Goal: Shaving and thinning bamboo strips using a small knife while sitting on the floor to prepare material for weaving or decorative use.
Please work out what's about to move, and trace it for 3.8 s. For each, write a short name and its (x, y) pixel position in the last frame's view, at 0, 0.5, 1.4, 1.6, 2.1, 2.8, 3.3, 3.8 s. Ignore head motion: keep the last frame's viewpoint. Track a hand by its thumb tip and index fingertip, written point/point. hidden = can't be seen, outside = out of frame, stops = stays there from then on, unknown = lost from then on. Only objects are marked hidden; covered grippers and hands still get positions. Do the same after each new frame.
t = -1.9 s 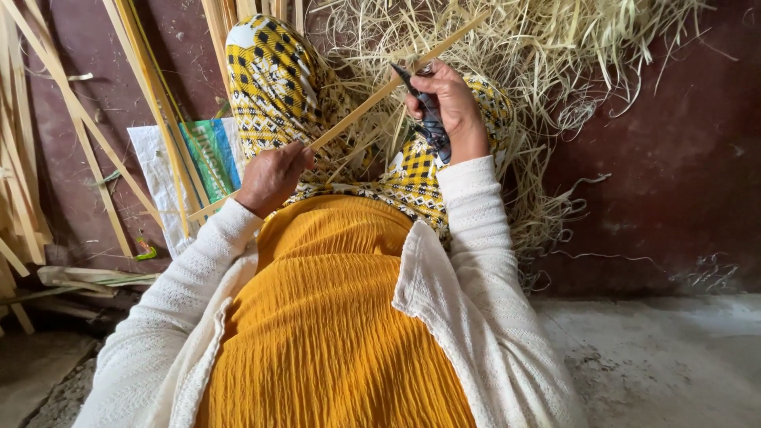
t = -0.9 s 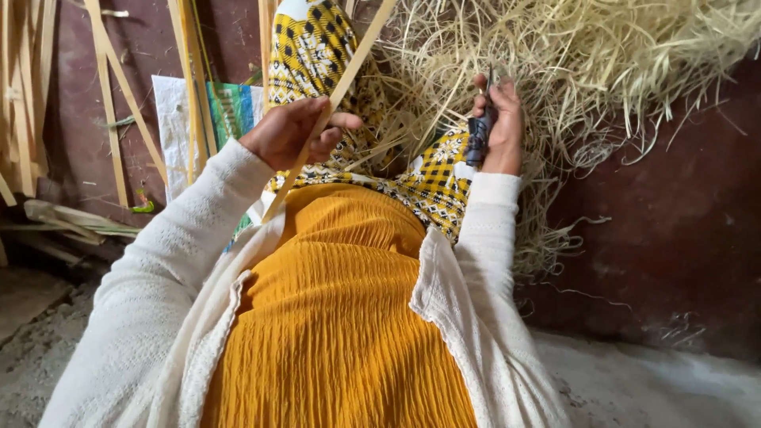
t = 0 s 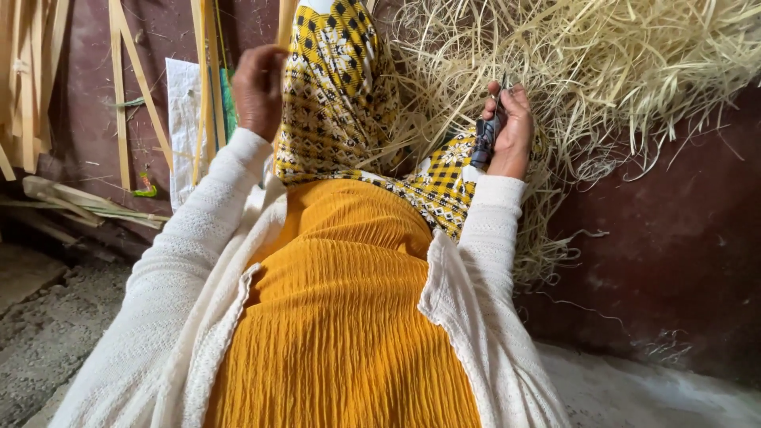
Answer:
small knife with dark wrapped handle: (490, 125) (487, 122) (490, 120) (490, 121) (488, 120) (487, 120) (495, 122) (481, 139)
thin bamboo strip: (280, 69) (235, 53) stops
thin bamboo strip: hidden hidden hidden hidden (262, 44) (273, 50) (262, 54) (388, 63)
left hand: (281, 59)/(286, 54) (243, 86)/(236, 59) (280, 64)/(275, 55) (276, 56)/(274, 47) (268, 54)/(269, 37) (275, 51)/(269, 38) (262, 25)/(269, 16) (371, 73)/(382, 70)
right hand: (505, 88)/(513, 80) (500, 88)/(509, 81) (501, 87)/(509, 80) (501, 88)/(510, 82) (500, 88)/(510, 81) (500, 87)/(508, 78) (507, 85)/(516, 66) (486, 96)/(494, 42)

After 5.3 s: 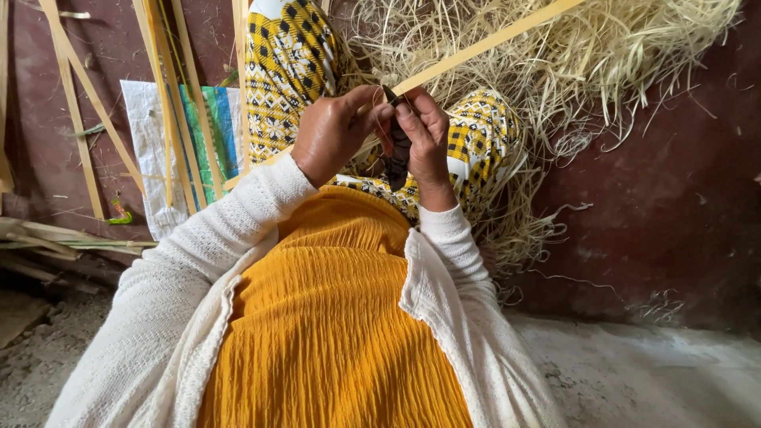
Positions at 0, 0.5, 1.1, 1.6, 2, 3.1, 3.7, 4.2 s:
small knife with dark wrapped handle: (397, 138) (401, 138) (432, 123) (458, 110) (486, 88) (393, 137) (394, 138) (403, 132)
thin bamboo strip: (407, 86) (404, 91) (393, 97) (358, 114) (341, 116) (379, 86) stops
left hand: (387, 109)/(385, 99) (382, 112)/(379, 101) (344, 134)/(341, 121) (322, 145)/(322, 135) (317, 143)/(313, 132) (376, 107)/(373, 114) (377, 105)/(366, 116) (377, 109)/(364, 123)
right hand: (404, 107)/(397, 87) (407, 106)/(403, 84) (441, 92)/(444, 70) (472, 74)/(475, 52) (506, 47)/(507, 20) (382, 102)/(388, 62) (382, 102)/(379, 83) (393, 98)/(388, 82)

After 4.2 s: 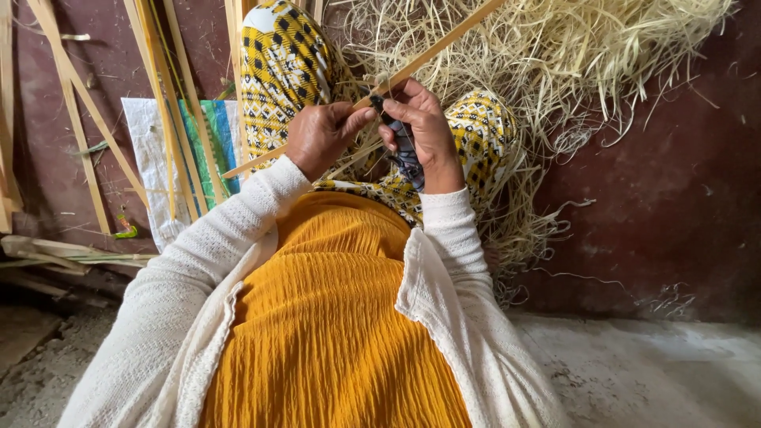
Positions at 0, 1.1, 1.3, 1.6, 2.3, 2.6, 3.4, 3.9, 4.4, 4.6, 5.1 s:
small knife with dark wrapped handle: (398, 138) (472, 86) (512, 88) (454, 116) (399, 133) (401, 131) (391, 134) (408, 122) (440, 108) (450, 101) (449, 111)
thin bamboo strip: (371, 97) (357, 121) (354, 108) (358, 82) (384, 79) (386, 79) (374, 79) (378, 87) (368, 118) (362, 124) (347, 109)
left hand: (371, 116)/(360, 130) (344, 143)/(325, 162) (317, 146)/(308, 162) (345, 112)/(350, 114) (382, 106)/(381, 103) (385, 103)/(379, 110) (363, 93)/(369, 102) (364, 107)/(373, 114) (350, 136)/(354, 147) (342, 147)/(346, 154) (337, 125)/(340, 128)
right hand: (387, 105)/(381, 89) (474, 50)/(477, 44) (523, 44)/(528, 39) (454, 73)/(460, 32) (388, 102)/(391, 81) (392, 98)/(393, 88) (381, 98)/(382, 89) (402, 85)/(407, 79) (437, 71)/(440, 68) (453, 62)/(453, 58) (451, 71)/(458, 34)

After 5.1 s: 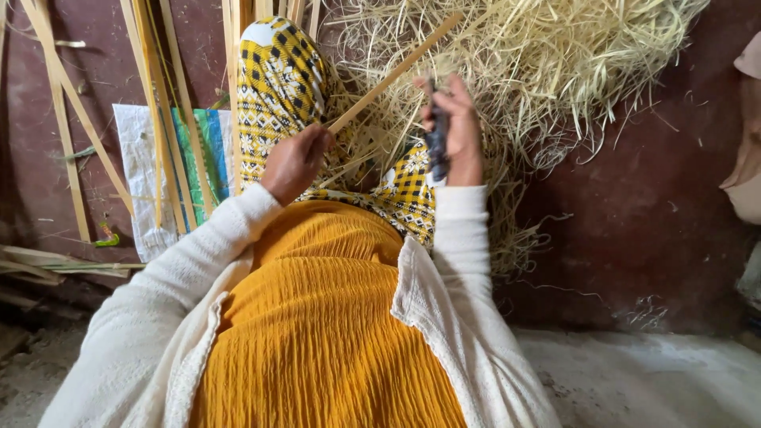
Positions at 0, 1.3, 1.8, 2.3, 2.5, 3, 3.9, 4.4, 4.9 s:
small knife with dark wrapped handle: (436, 128) (402, 142) (423, 131) (490, 106) (459, 127) (386, 155) (423, 131) (479, 98) (480, 97)
thin bamboo strip: (339, 124) (357, 128) (342, 143) (311, 142) (331, 119) (367, 106) (357, 135) (323, 135) (325, 53)
left hand: (329, 139)/(331, 141) (344, 139)/(346, 139) (328, 156)/(330, 156) (294, 161)/(298, 163) (314, 139)/(318, 146) (357, 114)/(360, 120) (343, 149)/(346, 156) (302, 153)/(307, 156) (318, 72)/(326, 69)
right hand: (438, 91)/(444, 57) (394, 115)/(402, 108) (421, 102)/(417, 89) (497, 71)/(496, 50) (459, 83)/(461, 49) (374, 120)/(374, 103) (423, 98)/(424, 84) (482, 55)/(490, 51) (487, 51)/(489, 26)

